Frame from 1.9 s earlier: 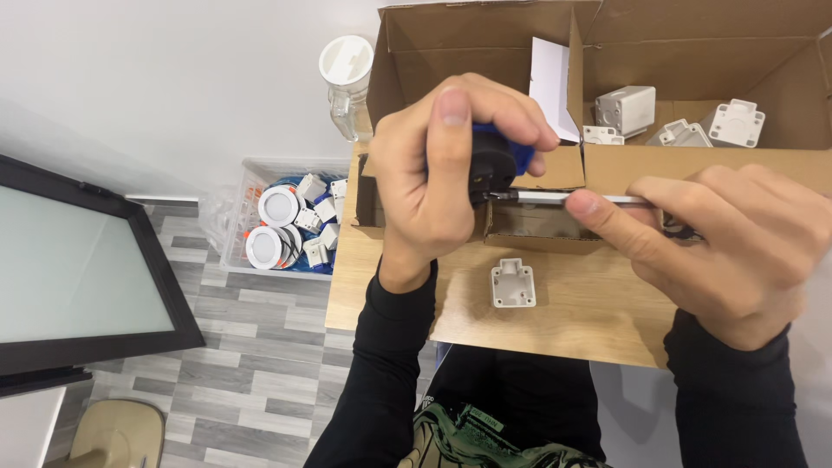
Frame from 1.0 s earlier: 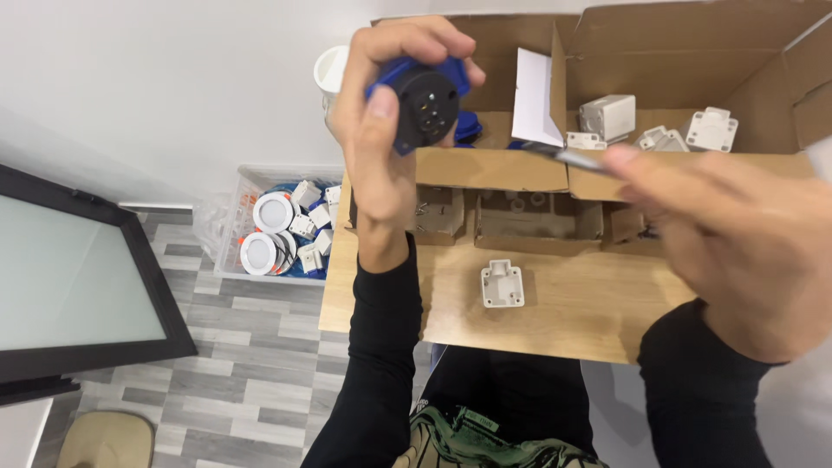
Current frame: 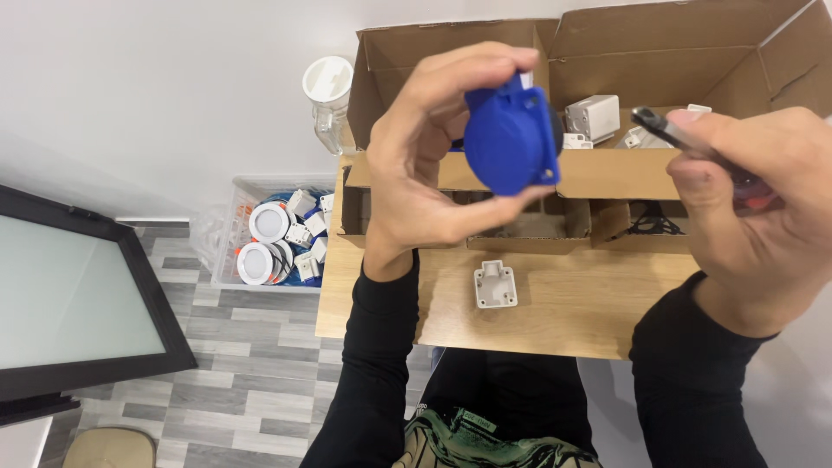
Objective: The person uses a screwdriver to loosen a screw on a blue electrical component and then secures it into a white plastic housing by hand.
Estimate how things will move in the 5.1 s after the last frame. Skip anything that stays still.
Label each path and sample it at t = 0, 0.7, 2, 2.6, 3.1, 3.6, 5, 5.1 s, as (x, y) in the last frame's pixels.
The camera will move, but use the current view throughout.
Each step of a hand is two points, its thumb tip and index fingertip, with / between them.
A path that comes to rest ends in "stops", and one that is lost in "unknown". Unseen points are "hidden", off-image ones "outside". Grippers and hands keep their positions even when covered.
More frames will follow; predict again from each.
blue and black socket with hinged lid: (512, 135) (511, 136) (546, 171) (544, 176) (542, 194) (526, 210) stops
orange-handled screwdriver: (722, 162) (648, 181) (736, 215) (729, 154) (640, 247) (630, 264) (620, 266) (620, 266)
left hand: (551, 186)/(506, 66) (550, 184)/(537, 64) (508, 163)/(618, 135) (492, 187)/(603, 154) (474, 188)/(601, 121) (463, 237)/(606, 129) (458, 245)/(600, 147) (461, 247)/(598, 145)
right hand: (689, 159)/(688, 122) (609, 184)/(601, 148) (661, 189)/(618, 135) (689, 135)/(652, 187) (576, 243)/(587, 170) (511, 247)/(576, 209) (507, 244)/(568, 215) (508, 244)/(568, 215)

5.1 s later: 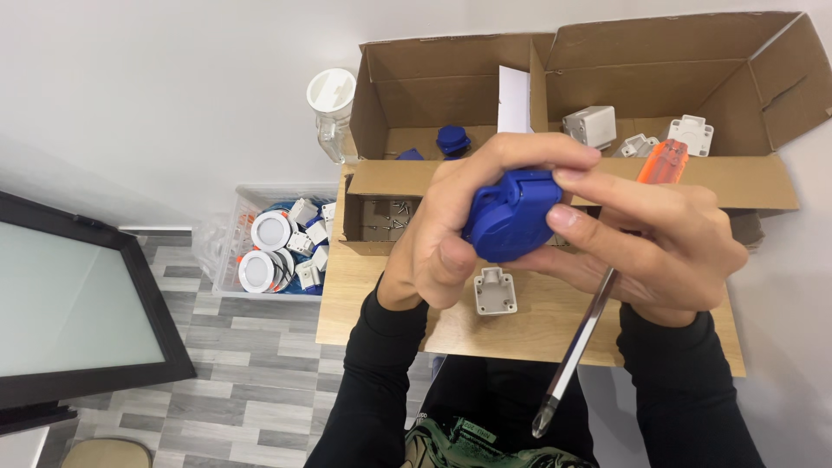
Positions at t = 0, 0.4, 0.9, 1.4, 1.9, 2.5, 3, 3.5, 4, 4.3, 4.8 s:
blue and black socket with hinged lid: (512, 216) (512, 212) (512, 215) (510, 212) (511, 155) (530, 161) (548, 148) (494, 109) (445, 111) (501, 144) (501, 144)
orange-handled screwdriver: (611, 273) (610, 272) (610, 273) (611, 271) (645, 202) (644, 199) (660, 193) (631, 176) (519, 282) (514, 274) (576, 232)
open white plastic housing: (494, 291) (494, 291) (494, 291) (494, 291) (494, 291) (494, 291) (494, 291) (494, 291) (494, 291) (491, 291) (509, 221)
left hand: (451, 251)/(585, 155) (451, 239)/(565, 157) (451, 251)/(540, 169) (448, 254)/(543, 164) (544, 189)/(525, 110) (554, 173)/(559, 122) (577, 180)/(528, 127) (526, 139)/(493, 72) (459, 130)/(454, 94) (455, 93)/(446, 99) (503, 118)/(493, 126)
right hand: (503, 251)/(559, 223) (500, 253)/(559, 222) (501, 252)/(557, 226) (501, 246)/(560, 217) (557, 191)/(590, 127) (570, 157)/(588, 116) (597, 141)/(615, 102) (554, 146)/(577, 92) (500, 330)/(493, 292) (506, 318)/(492, 285) (533, 259)/(494, 202)

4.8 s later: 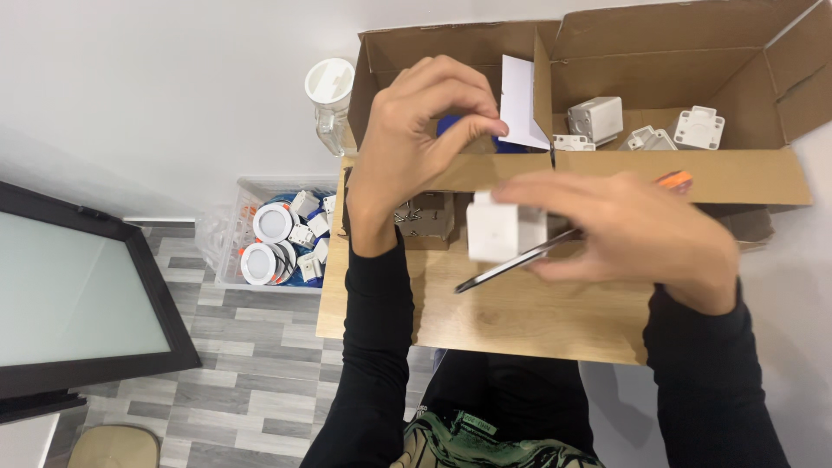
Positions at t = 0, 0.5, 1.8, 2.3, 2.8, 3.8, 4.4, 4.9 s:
orange-handled screwdriver: (578, 231) (643, 214) (644, 234) (644, 233) (641, 234) (636, 236) (639, 253) (637, 252)
open white plastic housing: (504, 227) (586, 175) (587, 192) (585, 195) (583, 197) (576, 201) (582, 221) (590, 219)
left hand: (504, 113)/(493, 122) (564, 211)/(574, 94) (519, 218)/(572, 101) (521, 220)/(570, 102) (525, 219)/(572, 104) (523, 230)/(573, 108) (527, 252)/(580, 127) (532, 254)/(578, 131)
right hand: (535, 258)/(495, 200) (558, 209)/(584, 144) (541, 233)/(599, 157) (547, 235)/(611, 161) (546, 229)/(607, 175) (534, 219)/(595, 167) (548, 239)/(599, 191) (543, 233)/(594, 191)

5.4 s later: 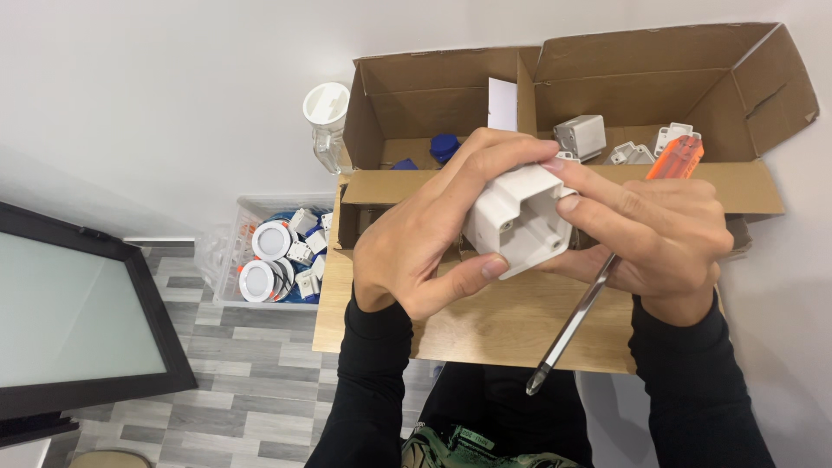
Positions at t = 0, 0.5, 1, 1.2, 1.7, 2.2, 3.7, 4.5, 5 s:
orange-handled screwdriver: (614, 259) (612, 251) (610, 243) (610, 246) (609, 237) (612, 236) (607, 241) (598, 258) (607, 270)
open white plastic housing: (519, 220) (519, 214) (517, 210) (517, 212) (521, 186) (521, 187) (519, 188) (521, 204) (520, 205)
left hand: (506, 261)/(547, 149) (504, 257)/(544, 146) (506, 255)/(540, 142) (505, 256)/(540, 145) (537, 244)/(535, 138) (538, 247)/(536, 139) (531, 245)/(535, 141) (501, 254)/(525, 140) (488, 254)/(523, 139)
right hand: (524, 245)/(570, 203) (513, 239)/(573, 195) (522, 231)/(576, 187) (522, 233)/(575, 192) (549, 209)/(576, 168) (550, 208)/(578, 171) (550, 200)/(567, 164) (544, 211)/(566, 194) (542, 243)/(603, 243)

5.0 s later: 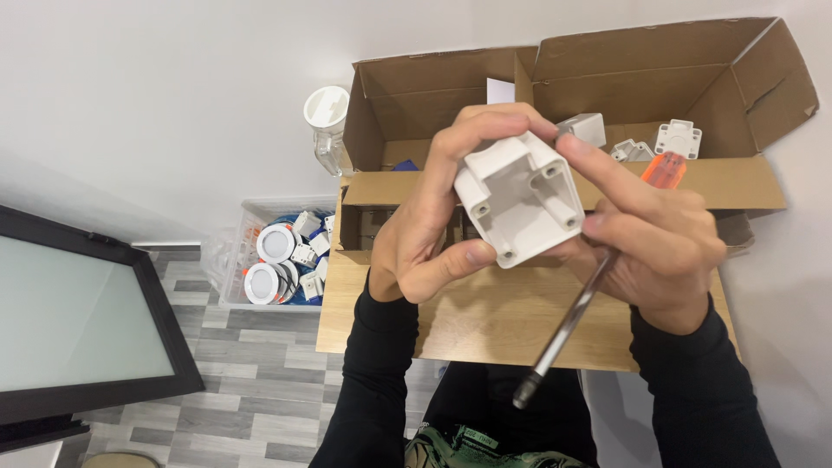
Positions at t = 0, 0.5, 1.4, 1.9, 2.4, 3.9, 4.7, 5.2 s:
orange-handled screwdriver: (607, 263) (672, 254) (632, 267) (635, 270) (633, 280) (655, 194) (729, 107) (716, 112)
open white plastic housing: (519, 199) (498, 189) (520, 218) (515, 226) (518, 240) (544, 162) (621, 137) (621, 137)
left hand: (487, 246)/(519, 131) (461, 244)/(486, 124) (503, 234)/(487, 218) (518, 245)/(493, 233) (498, 245)/(500, 242) (543, 198)/(538, 128) (546, 166)/(519, 165) (419, 202)/(418, 183)
right hand: (542, 237)/(603, 237) (605, 220)/(635, 215) (539, 251)/(602, 217) (540, 241)/(594, 217) (535, 249)/(590, 225) (561, 197)/(601, 126) (680, 87)/(703, 78) (660, 90)/(673, 79)

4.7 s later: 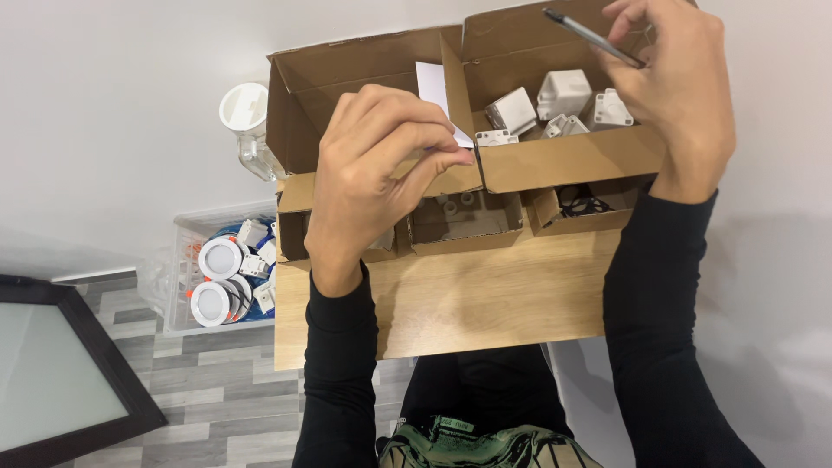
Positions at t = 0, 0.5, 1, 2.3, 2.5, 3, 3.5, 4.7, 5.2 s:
orange-handled screwdriver: (643, 66) (633, 72) hidden (557, 288) (558, 281) (558, 269) stops
assembled white socket box with blue lid: hidden hidden hidden hidden hidden (238, 304) (384, 316) (453, 311) (449, 312)
left hand: (474, 144)/(446, 146) (338, 200)/(337, 178) (214, 259)/(197, 257) (294, 281)/(281, 270) (281, 281)/(272, 270) (256, 310)/(220, 293) (419, 342)/(364, 295) (479, 328)/(459, 306) (458, 322)/(449, 313)
right hand: (598, 50)/(618, 40) (581, 55)/(591, 43) (545, 213)/(546, 226) (548, 284)/(531, 278) (541, 279)/(530, 273) (532, 274)/(535, 261) (447, 338)/(449, 300) (464, 340)/(456, 289) (458, 339)/(452, 287)

